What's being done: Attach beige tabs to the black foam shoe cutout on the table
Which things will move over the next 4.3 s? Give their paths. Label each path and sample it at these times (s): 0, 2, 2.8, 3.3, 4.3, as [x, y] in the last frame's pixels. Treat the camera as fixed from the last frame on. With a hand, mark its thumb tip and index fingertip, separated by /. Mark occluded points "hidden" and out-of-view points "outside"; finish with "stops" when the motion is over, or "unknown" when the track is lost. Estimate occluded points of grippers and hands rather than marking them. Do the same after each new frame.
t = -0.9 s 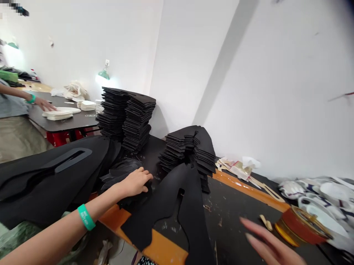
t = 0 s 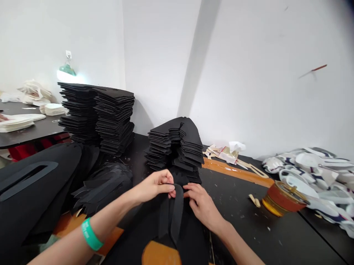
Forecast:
dark grey U-shaped adhesive strip: [172, 208] [183, 202] [183, 192] [182, 185] [181, 186]
short stack of black foam shoe cutouts: [175, 150] [193, 144] stops
left hand: [177, 185]/[170, 184] [167, 140]/[164, 139] [177, 192]/[178, 186] [185, 185]/[184, 186] [187, 190]/[186, 195]
right hand: [192, 198]/[182, 196] [210, 163]/[214, 158] [190, 183]/[190, 178] [192, 182]/[188, 187] [188, 191]/[188, 193]

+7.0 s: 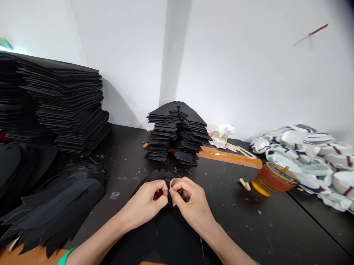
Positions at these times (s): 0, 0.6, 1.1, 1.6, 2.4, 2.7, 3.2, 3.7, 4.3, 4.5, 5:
dark grey U-shaped adhesive strip: [169, 189] [171, 188] [167, 186] [167, 181] [162, 210] [161, 218] [160, 232] [158, 225] [159, 221] [159, 218] [159, 218]
beige backing paper: [173, 184] [174, 183] [173, 184] [169, 174] [164, 199] [163, 209] [162, 221] [159, 215] [159, 210] stops
left hand: [165, 196]/[164, 200] [171, 191]/[167, 191] [160, 178]/[157, 182] [158, 173]/[154, 178] [152, 181]/[155, 185] [156, 192]/[154, 194] [147, 198]/[146, 207] [156, 196]/[147, 202] [153, 192]/[148, 198] stops
right hand: [173, 190]/[173, 197] [180, 196]/[181, 199] [194, 171]/[192, 177] [177, 197]/[174, 192] [179, 196]/[183, 198] [175, 197]/[177, 197] [177, 206]/[180, 204] [170, 201]/[173, 202] [168, 194]/[173, 199] stops

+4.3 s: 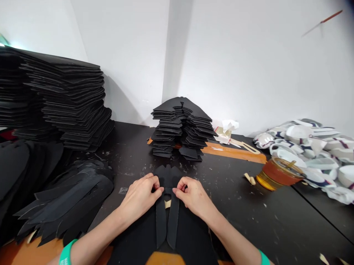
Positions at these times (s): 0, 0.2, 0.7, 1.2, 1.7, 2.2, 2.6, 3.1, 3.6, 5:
dark grey U-shaped adhesive strip: [168, 214] [168, 212] [167, 211] [168, 211] [168, 211] [164, 207] [163, 208] [166, 212] [165, 220] [165, 223]
beige backing paper: [168, 204] [168, 203] [167, 203] [168, 204] [168, 204] [168, 189] [169, 192] [170, 244] [170, 245] hidden
left hand: [160, 188]/[156, 193] [161, 187]/[156, 192] [160, 187]/[155, 191] [161, 187]/[151, 192] [152, 192]/[152, 190] [168, 194]/[173, 193] [169, 192]/[173, 195] [170, 195]/[175, 195] [174, 211]/[176, 209] [164, 240]/[175, 207]
right hand: [176, 189]/[181, 194] [176, 189]/[180, 193] [176, 190]/[180, 194] [177, 190]/[179, 189] [196, 192]/[180, 193] [185, 215]/[168, 199] [180, 202]/[173, 204] [187, 245]/[174, 245] [184, 246]/[171, 245] unknown

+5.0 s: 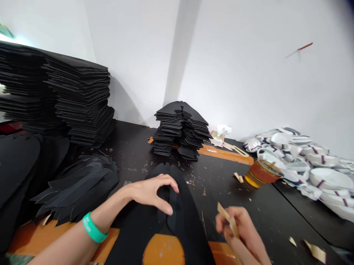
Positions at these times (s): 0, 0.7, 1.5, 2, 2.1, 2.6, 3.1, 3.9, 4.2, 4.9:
dark grey U-shaped adhesive strip: [168, 208] [165, 189] [167, 200] [168, 200] [167, 199] [166, 198] [167, 203] [167, 209] stops
beige backing paper: hidden [162, 182] [156, 221] [169, 213] [167, 207] [162, 218] [158, 237] [193, 241] [205, 242] [224, 181]
left hand: [168, 220]/[176, 196] [164, 173]/[167, 181] [162, 192]/[169, 188] [159, 209]/[167, 203] [159, 204]/[167, 201] [162, 188]/[169, 189] [164, 197]/[169, 193] [160, 212]/[169, 197] [165, 229]/[176, 198] [104, 181]/[112, 171]

